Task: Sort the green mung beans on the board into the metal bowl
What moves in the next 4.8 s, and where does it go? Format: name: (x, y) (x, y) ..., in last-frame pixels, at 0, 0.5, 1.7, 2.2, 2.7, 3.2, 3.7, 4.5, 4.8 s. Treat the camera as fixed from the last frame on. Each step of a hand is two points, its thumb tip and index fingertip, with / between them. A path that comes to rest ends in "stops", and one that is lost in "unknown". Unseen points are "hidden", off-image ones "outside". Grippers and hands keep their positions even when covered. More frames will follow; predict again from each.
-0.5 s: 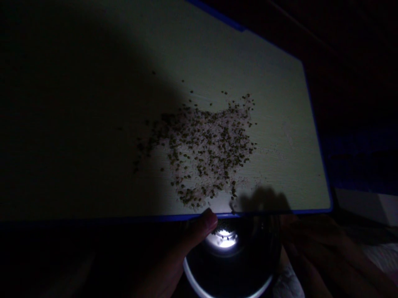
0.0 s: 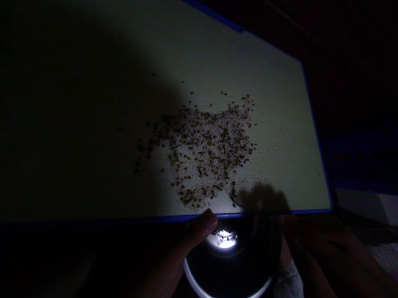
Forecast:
small knife: (269, 214) (263, 217) (256, 227) (261, 205) (279, 185) (268, 190) (269, 192) (261, 211) (260, 208)
small cluster of green mung beans: hidden hidden hidden hidden hidden (236, 176) (234, 179) (231, 202) (231, 202)
left hand: (214, 205)/(215, 220) (217, 210)/(212, 229) (212, 212)/(222, 202) (199, 218)/(193, 190) (194, 217)/(188, 193) (200, 217)/(194, 189) (213, 217)/(216, 228) (213, 211)/(220, 208) (216, 212)/(221, 220)
right hand: (297, 255)/(277, 227) (292, 253)/(271, 238) (280, 255)/(261, 244) (285, 228)/(273, 218) (295, 208)/(285, 193) (282, 212)/(271, 200) (286, 216)/(276, 204) (286, 237)/(275, 229) (281, 232)/(267, 224)

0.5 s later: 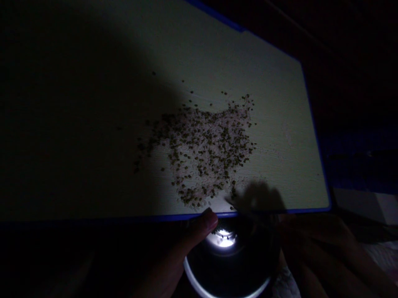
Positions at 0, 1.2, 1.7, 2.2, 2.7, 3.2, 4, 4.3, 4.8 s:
small knife: (264, 216) (256, 226) (261, 205) (279, 184) (269, 189) (269, 191) (262, 211) stops
small cluster of green mung beans: hidden hidden hidden hidden (236, 175) (234, 179) (231, 201) (231, 201) (230, 204)
left hand: (217, 209)/(213, 228) (213, 211)/(223, 202) (200, 217)/(193, 190) (194, 217)/(188, 192) (201, 216)/(195, 188) (213, 217)/(216, 227) (214, 210)/(221, 208) (217, 211)/(222, 220) (209, 214)/(216, 219)
right hand: (292, 251)/(271, 237) (280, 254)/(261, 243) (285, 227)/(273, 217) (294, 207)/(285, 192) (282, 211)/(272, 199) (286, 215)/(276, 203) (286, 236)/(275, 228) (281, 231)/(268, 223) (278, 227)/(269, 222)

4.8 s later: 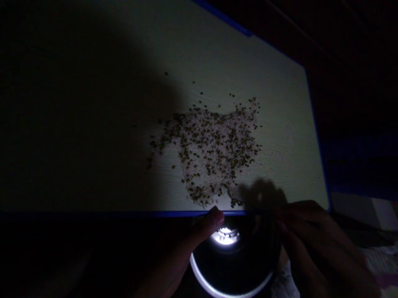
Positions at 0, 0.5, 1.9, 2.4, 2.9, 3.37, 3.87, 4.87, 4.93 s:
small knife: (264, 208) (254, 215) (255, 161) (265, 186) (261, 206) (265, 202) (265, 209) (261, 203) (263, 203)
metal bowl: (236, 248) (225, 251) (215, 258) (221, 258) stops
left hand: (214, 211)/(220, 217) (195, 215)/(193, 187) (186, 209)/(194, 178) unknown
right hand: (281, 226)/(274, 221) (279, 234)/(265, 227) (269, 185)/(259, 170) (279, 211)/(271, 201) (280, 232)/(272, 219) (285, 228)/(277, 217) (285, 239)/(275, 227) (280, 226)/(272, 215) (282, 228)/(273, 217)

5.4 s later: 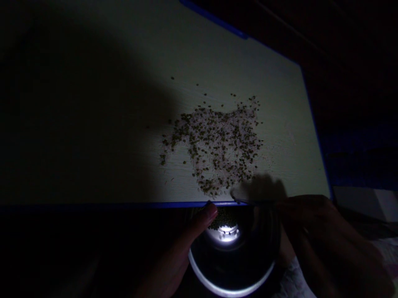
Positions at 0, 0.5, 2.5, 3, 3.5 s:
small knife: (266, 203) (262, 203) (249, 205) (251, 207) (258, 197)
metal bowl: (234, 244) (233, 244) (221, 248) stops
left hand: (206, 205)/(203, 181) (201, 205)/(203, 180) (191, 212)/(201, 189) stops
right hand: (291, 230)/(280, 220) (288, 224)/(276, 217) (278, 231)/(262, 222) (284, 235)/(264, 222) (280, 221)/(268, 213)

